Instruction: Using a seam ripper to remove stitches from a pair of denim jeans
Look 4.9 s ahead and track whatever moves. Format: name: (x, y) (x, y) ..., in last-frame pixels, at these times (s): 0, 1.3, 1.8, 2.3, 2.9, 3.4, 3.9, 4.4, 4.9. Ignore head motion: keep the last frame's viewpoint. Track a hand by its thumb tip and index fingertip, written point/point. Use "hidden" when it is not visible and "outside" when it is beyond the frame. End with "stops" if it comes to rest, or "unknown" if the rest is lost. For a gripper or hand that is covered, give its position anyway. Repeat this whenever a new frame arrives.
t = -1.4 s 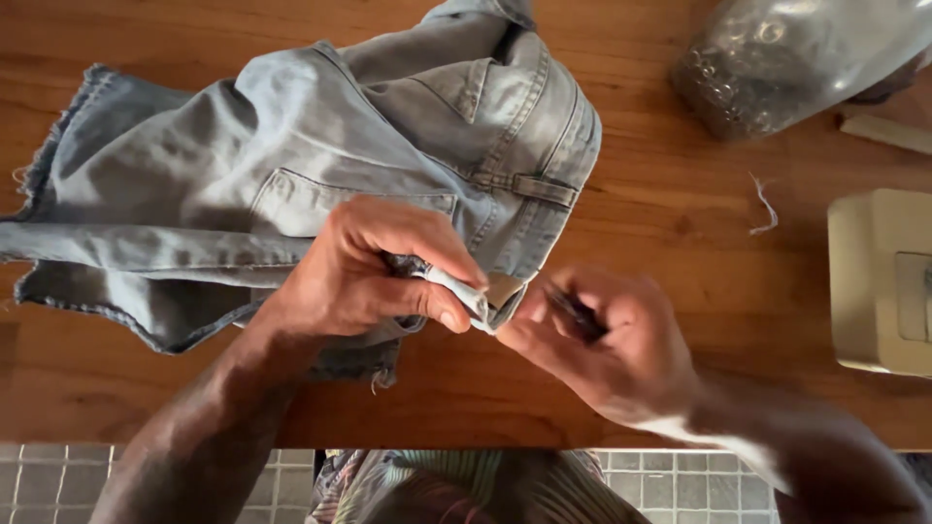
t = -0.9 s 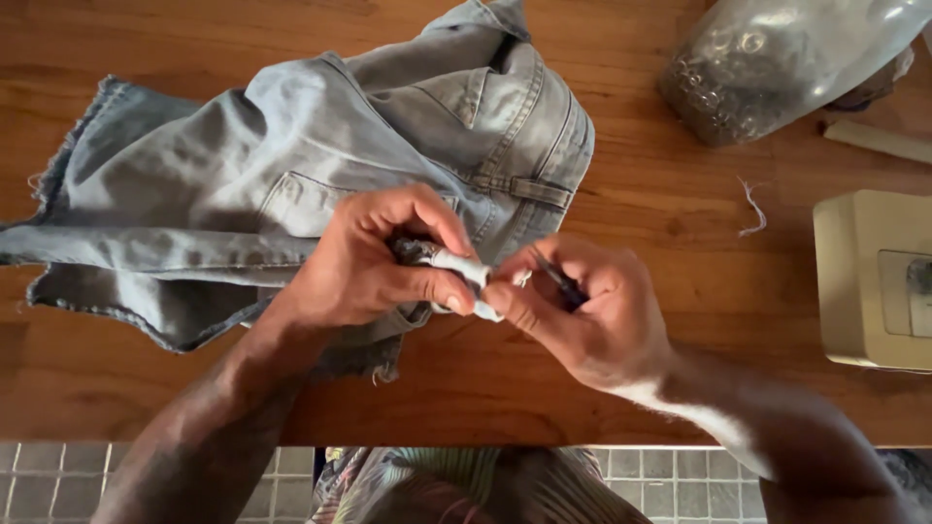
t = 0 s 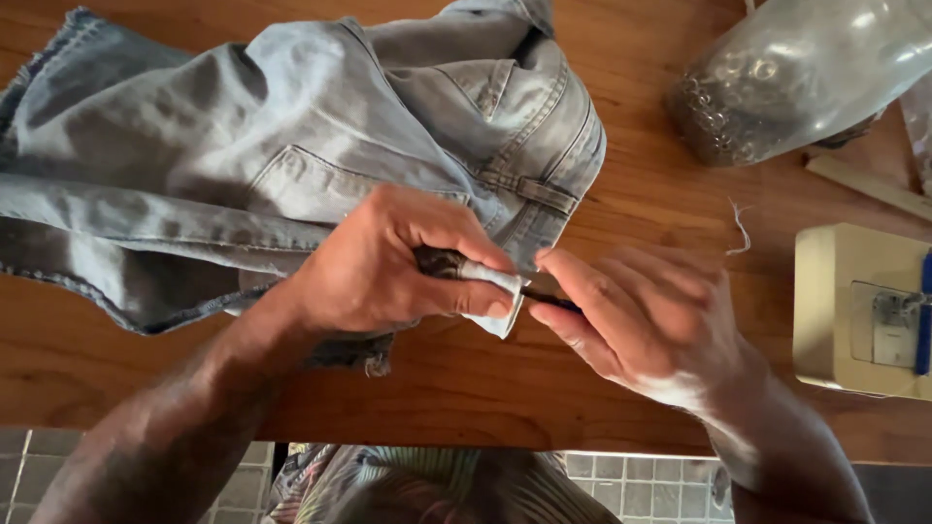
blue-handled thread snips (seam ripper): (561, 303) (541, 312) (549, 311) (556, 316) (560, 317) (563, 316) (561, 315) (543, 320) (535, 315)
left hand: (505, 309)/(514, 280) (514, 324)/(519, 303) (513, 310)/(518, 298) (510, 315)/(514, 295) (509, 317)/(515, 295) (507, 313)/(511, 293) (510, 314)/(515, 286) (510, 321)/(520, 292) (507, 323)/(516, 296)
right hand: (534, 302)/(550, 256) (536, 318)/(550, 271) (536, 310)/(551, 271) (544, 313)/(560, 271) (559, 319)/(570, 278) (575, 331)/(579, 317) (586, 320)/(536, 350) (560, 320)/(556, 377) (550, 317)/(575, 368)

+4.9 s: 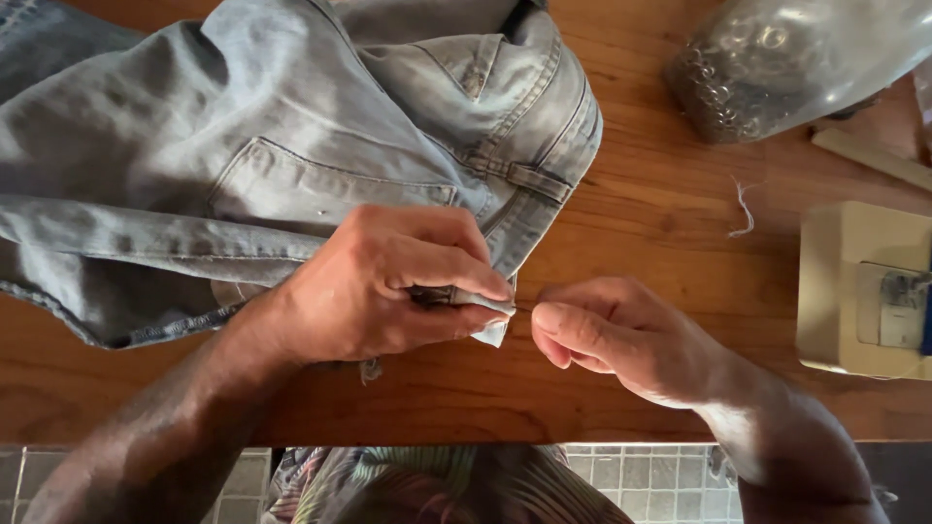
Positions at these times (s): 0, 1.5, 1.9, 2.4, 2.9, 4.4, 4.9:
light blue denim shorts: (297, 157) (295, 158) (299, 157) (298, 157) (297, 159) (305, 210) (301, 200)
blue-handled thread snips (seam ripper): (530, 311) (529, 325) (531, 324) (524, 321) (523, 324) (631, 409) (616, 358)
left hand: (499, 324)/(508, 296) (493, 324)/(499, 305) (494, 327)/(502, 301) (497, 332)/(502, 307) (495, 337)/(503, 308) (519, 364)/(511, 313) (499, 258)/(471, 304)
right hand: (545, 314)/(572, 366) (542, 329)/(581, 378) (548, 325)/(577, 378) (536, 321)/(570, 375) (538, 327)/(579, 375) (587, 387)/(584, 333) (613, 299)/(619, 284)

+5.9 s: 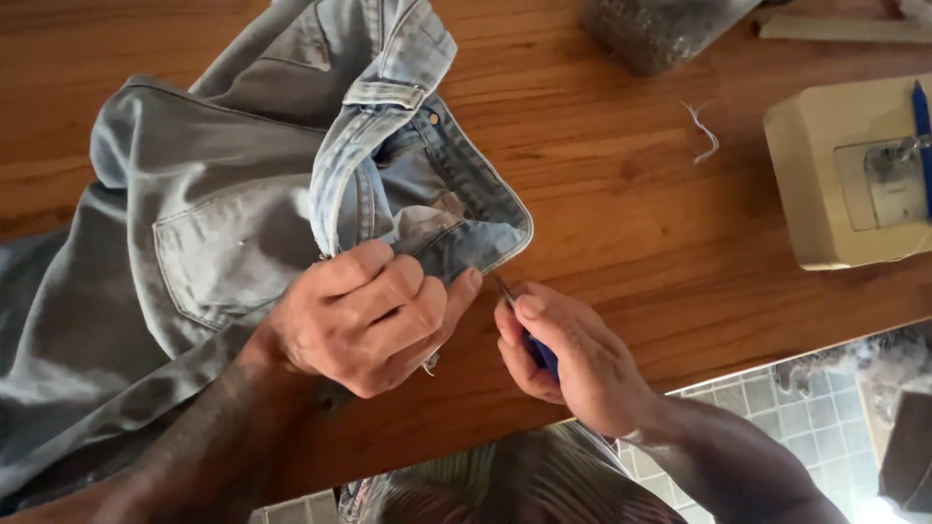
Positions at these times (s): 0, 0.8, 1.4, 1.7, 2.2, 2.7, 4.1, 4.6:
blue-handled thread snips (seam ripper): (530, 338) (514, 333) (496, 301) (496, 301) (508, 334) (511, 338) (511, 339) (493, 305)
left hand: (471, 277)/(471, 275) (467, 292)/(473, 282) (464, 296)/(473, 281) (465, 288)/(472, 280) (463, 287)/(468, 277) (463, 287)/(469, 274) (465, 283)/(466, 280) (471, 283)/(466, 288)
right hand: (521, 304)/(511, 347) (507, 297)/(507, 361) (504, 298)/(510, 355) stops

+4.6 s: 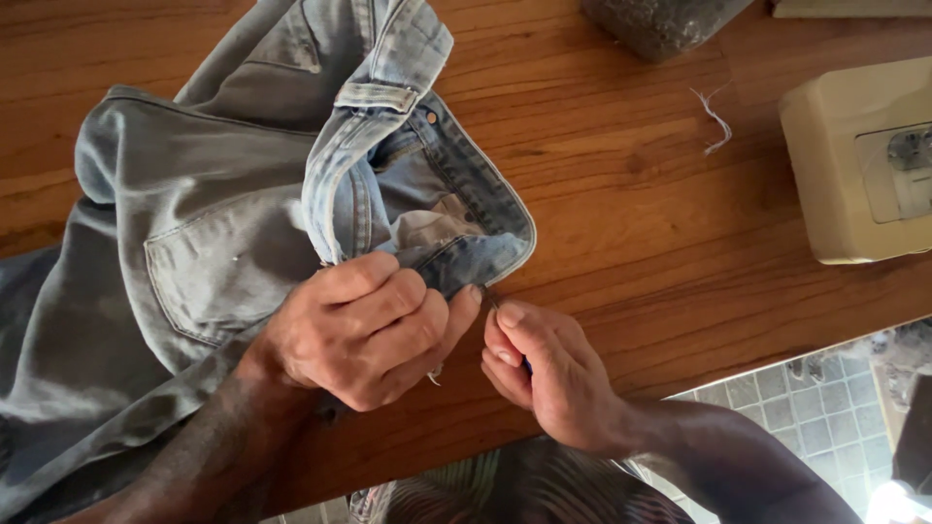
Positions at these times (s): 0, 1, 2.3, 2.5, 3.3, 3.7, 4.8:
blue-handled thread snips (seam ripper): (498, 311) (492, 307) (520, 346) (520, 348) (513, 350) (510, 345) (517, 349)

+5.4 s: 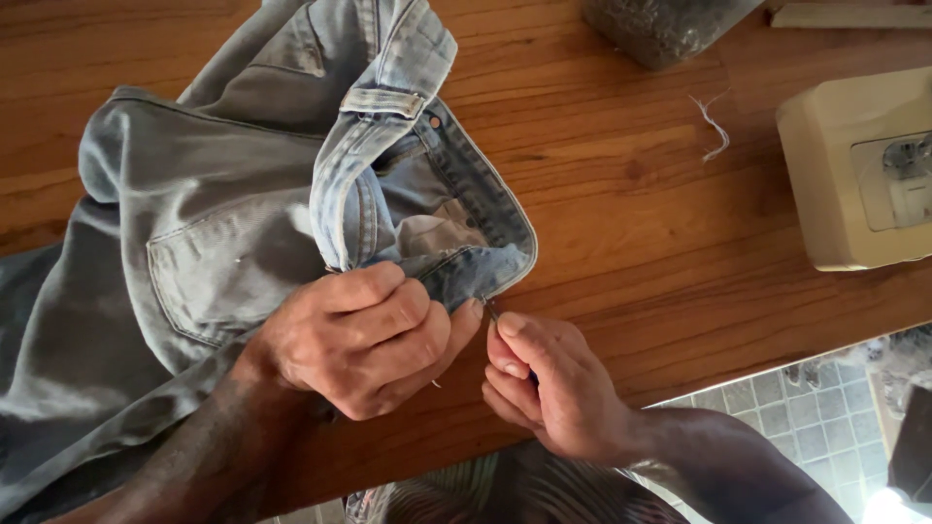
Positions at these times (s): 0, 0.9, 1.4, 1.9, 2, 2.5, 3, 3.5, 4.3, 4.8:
light blue denim shorts: (230, 233) (161, 301) (127, 328) (183, 291) (180, 286) (199, 264) (175, 269) (157, 281) (179, 267) (201, 249)
blue-handled thread snips (seam ripper): (510, 344) (590, 217) (617, 232) (580, 253) (569, 244) (545, 220) (546, 161) (512, 227) (534, 260) (526, 249)
left hand: (477, 308)/(472, 311) (430, 237)/(429, 216) (499, 246)/(434, 199) (485, 349)/(377, 229) (488, 319)/(371, 171) (463, 242)/(396, 89) (425, 264)/(321, 277) (444, 302)/(436, 225) (444, 273)/(412, 157) (451, 254)/(429, 154)
right hand: (506, 316)/(515, 374) (509, 243)/(508, 244) (562, 252)/(558, 253) (525, 266)/(518, 264) (522, 256)/(517, 265) (496, 233)/(496, 234) (475, 192)/(503, 203) (534, 243)/(507, 262) (504, 282)/(503, 283) (488, 260)/(548, 282)

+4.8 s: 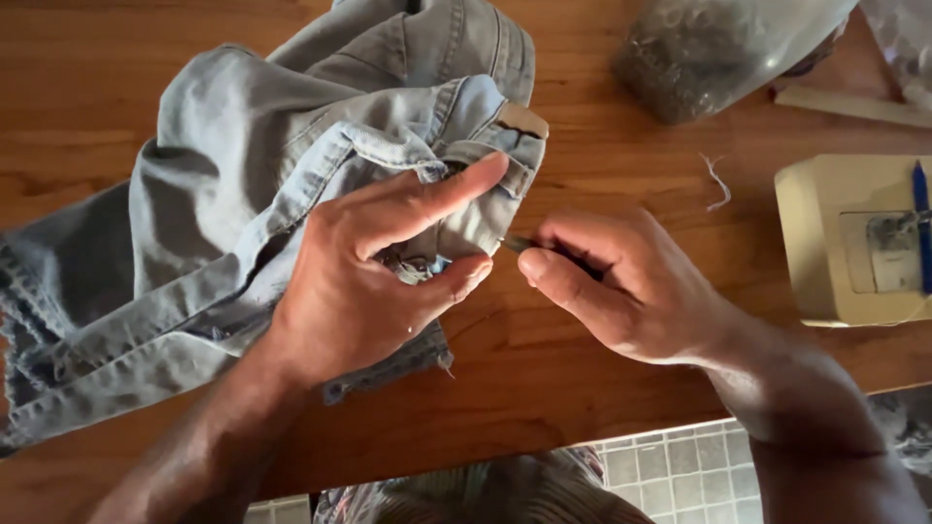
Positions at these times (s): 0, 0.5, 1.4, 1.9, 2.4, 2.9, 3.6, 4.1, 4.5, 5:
blue-handled thread snips (seam ripper): (561, 256) (557, 254) (521, 263) (548, 260) (539, 245) (543, 243) (537, 241) (532, 246) (541, 247) (525, 247)
left hand: (488, 253)/(492, 156) (486, 262)/(498, 164) (485, 277)/(493, 163) (484, 253)/(486, 158) (483, 246)/(477, 152) (487, 252)/(482, 151) (484, 255)/(476, 149) (489, 257)/(485, 155) stops
right hand: (527, 260)/(575, 290) (526, 259)/(581, 290) (529, 263)/(536, 301) (528, 286)/(538, 283) (521, 260)/(537, 283) (520, 247)/(537, 277) (521, 248)/(531, 280) (517, 250)/(534, 282) (514, 251)/(546, 282) (519, 255)/(542, 291)

